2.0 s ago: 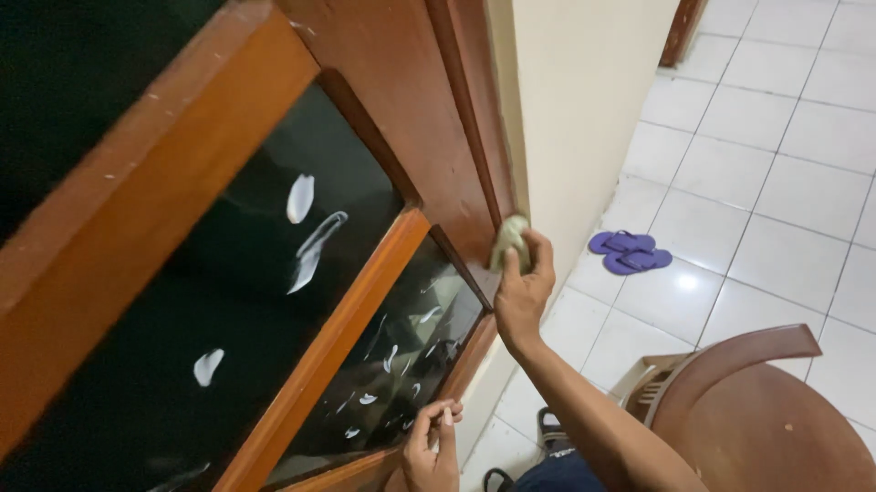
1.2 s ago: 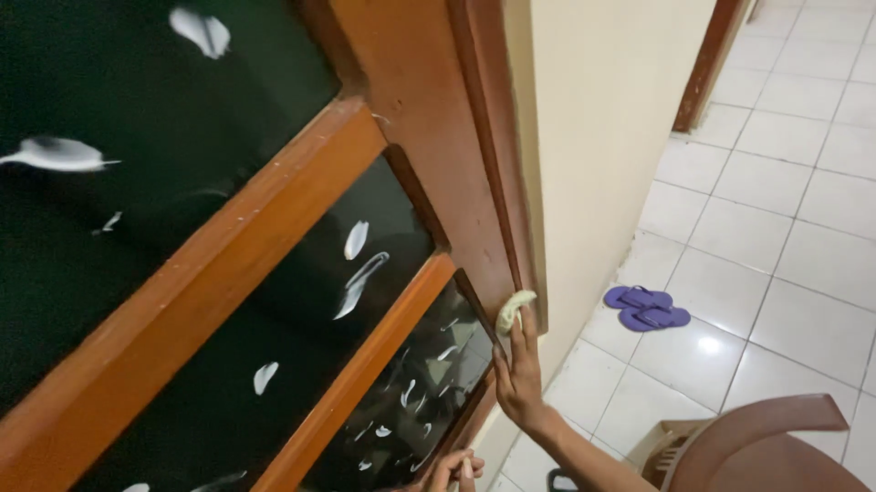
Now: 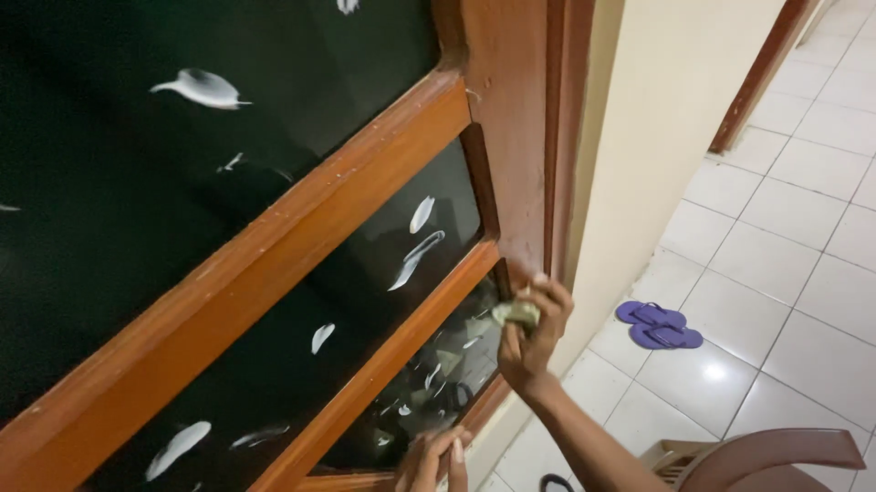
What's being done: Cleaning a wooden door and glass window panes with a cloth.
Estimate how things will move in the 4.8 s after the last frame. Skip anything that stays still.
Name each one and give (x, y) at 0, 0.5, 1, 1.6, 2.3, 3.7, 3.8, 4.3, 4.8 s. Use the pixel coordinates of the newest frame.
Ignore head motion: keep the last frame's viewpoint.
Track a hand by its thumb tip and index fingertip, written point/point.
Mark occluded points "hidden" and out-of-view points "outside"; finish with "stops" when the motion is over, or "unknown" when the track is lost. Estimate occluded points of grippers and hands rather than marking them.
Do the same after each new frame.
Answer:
pale green cleaning cloth: (516, 316) (549, 293) (575, 266) (586, 205) (580, 281) (539, 200) (546, 262) (544, 243) (501, 201)
left hand: (454, 444)/(457, 429) (534, 386)/(516, 328) (546, 389)/(520, 330) (537, 399)/(516, 341) (563, 402)/(548, 337) (521, 385)/(508, 323) (524, 382)/(506, 322) (520, 380)/(502, 320) (499, 376)/(476, 329)
right hand: (519, 315)/(525, 298) (548, 312)/(563, 291) (573, 281)/(589, 253) (588, 220)/(602, 198) (577, 305)/(585, 289) (536, 224)/(548, 207) (533, 274)/(546, 265) (526, 254)/(544, 241) (512, 211)/(513, 194)

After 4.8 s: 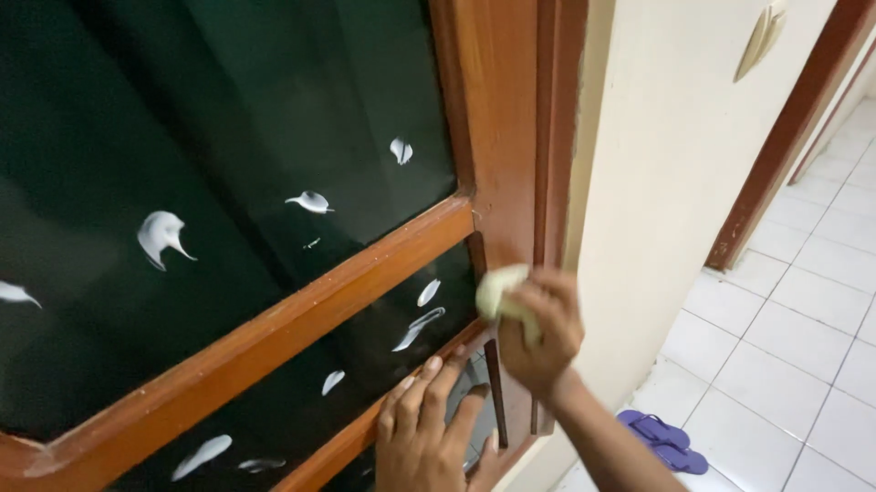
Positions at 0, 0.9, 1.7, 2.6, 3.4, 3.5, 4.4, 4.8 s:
pale green cleaning cloth: (505, 295) (512, 301) (578, 210) (528, 230) (524, 289) (509, 330) (490, 311) (565, 143)
left hand: (491, 438)/(476, 395) (497, 438)/(480, 398) (514, 423)/(498, 387) (526, 419)/(512, 380) (510, 429)/(494, 390) (512, 424)/(493, 385) (505, 432)/(491, 375) (499, 435)/(489, 392)
right hand: (513, 303)/(513, 292) (524, 316)/(516, 296) (580, 227)/(592, 206) (531, 228)/(539, 223) (544, 302)/(527, 296) (517, 345)/(512, 339) (505, 307)/(504, 294) (578, 156)/(571, 132)

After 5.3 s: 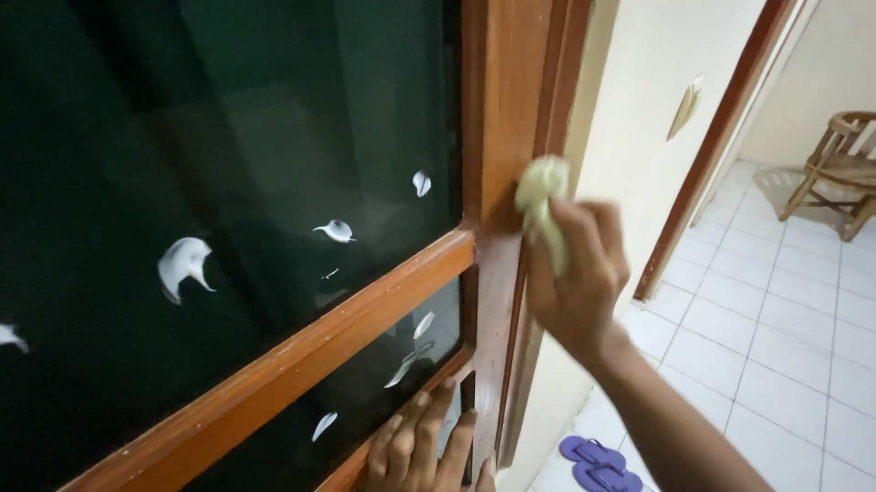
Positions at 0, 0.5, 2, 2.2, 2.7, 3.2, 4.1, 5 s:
pale green cleaning cloth: (543, 195) (551, 245) (532, 131) outside (493, 291) (444, 374) outside outside
left hand: (485, 465)/(470, 419) (492, 481)/(473, 428) (490, 357)/(478, 330) (503, 346)/(496, 325) (429, 369)/(425, 356) (441, 381)/(423, 390) outside outside
right hand: (539, 225)/(548, 203) (552, 244)/(554, 234) (540, 146)/(550, 140) outside (508, 294)/(493, 266) (493, 329)/(441, 339) outside outside

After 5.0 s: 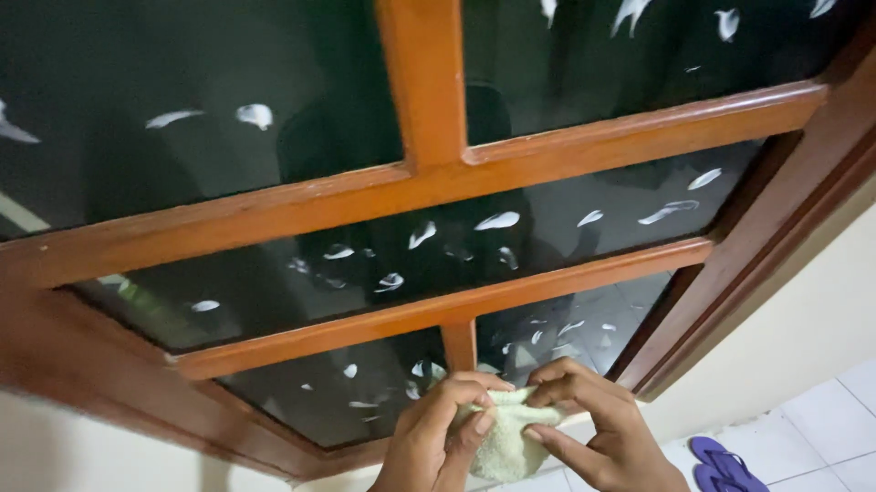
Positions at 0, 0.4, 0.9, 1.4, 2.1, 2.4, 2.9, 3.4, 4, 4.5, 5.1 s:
pale green cleaning cloth: (509, 430) (593, 371) (719, 282) outside outside outside outside outside outside outside outside
left hand: (487, 409)/(483, 404) (548, 368)/(539, 361) (732, 278)/(702, 273) outside outside outside outside outside outside outside outside
right hand: (532, 432)/(531, 405) (626, 368)/(636, 348) (734, 294)/(781, 264) unknown

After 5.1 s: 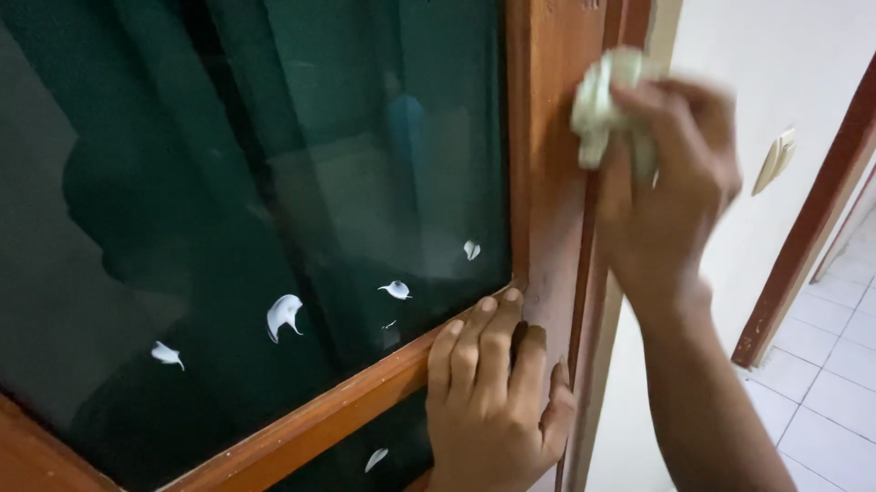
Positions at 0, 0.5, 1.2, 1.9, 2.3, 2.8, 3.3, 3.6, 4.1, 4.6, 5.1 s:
pale green cleaning cloth: (610, 104) (596, 218) (597, 79) (551, 245) (561, 178) (572, 172) (586, 193) (536, 260) (512, 246) (521, 219) (539, 185)
left hand: (555, 373)/(535, 335) (550, 376)/(533, 336) (555, 390)/(537, 356) (560, 383)/(540, 344) (566, 385)/(546, 347) (563, 379)/(546, 340) (515, 407)/(488, 356) (519, 406)/(489, 367) (528, 390)/(496, 356) (523, 397)/(499, 358) (518, 397)/(498, 359)
right hand: (621, 129)/(615, 114) (605, 236)/(608, 212) (604, 113)/(597, 90) (553, 251)/(532, 255) (575, 196)/(542, 199) (573, 205)/(555, 183) (574, 228)/(573, 210) (533, 278)/(526, 252) (515, 250)/(510, 234) (523, 240)/(517, 225) (542, 206)/(542, 190)

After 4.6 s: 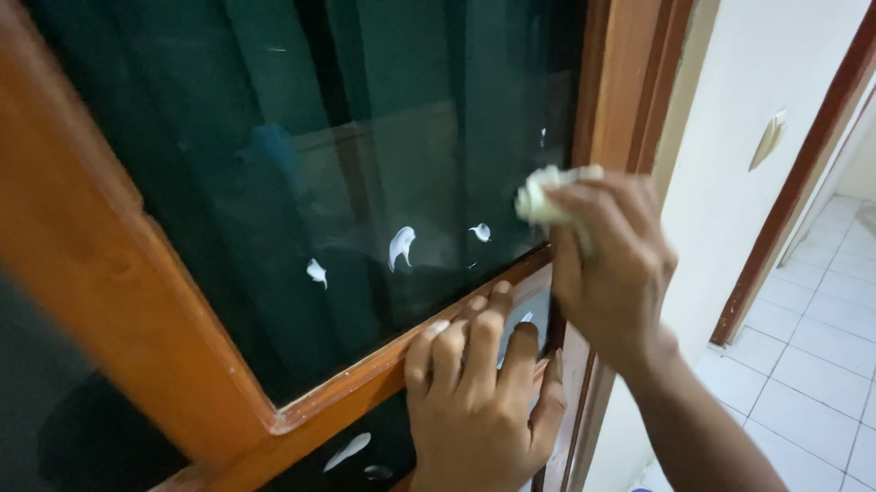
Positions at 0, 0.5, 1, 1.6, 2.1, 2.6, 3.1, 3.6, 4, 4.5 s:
pale green cleaning cloth: (552, 198) (572, 164) (580, 82) (569, 142) (552, 167) (536, 237) (544, 206) (595, 187) (562, 233) (469, 254)
left hand: (549, 374)/(524, 336) (543, 374)/(524, 337) (540, 379)/(530, 345) (550, 373)/(536, 337) (546, 371)/(533, 337) (552, 382)/(542, 340) (554, 391)/(541, 347) (553, 391)/(536, 350) (547, 389)/(532, 350) (486, 416)/(477, 377)
right hand: (552, 219)/(548, 204) (573, 186)/(575, 169) (579, 108)/(587, 94) (572, 151)/(574, 138) (559, 165)/(559, 159) (552, 200)/(559, 195) (561, 190)/(565, 181) (590, 201)/(598, 188) (576, 245)/(565, 226) (488, 273)/(461, 276)

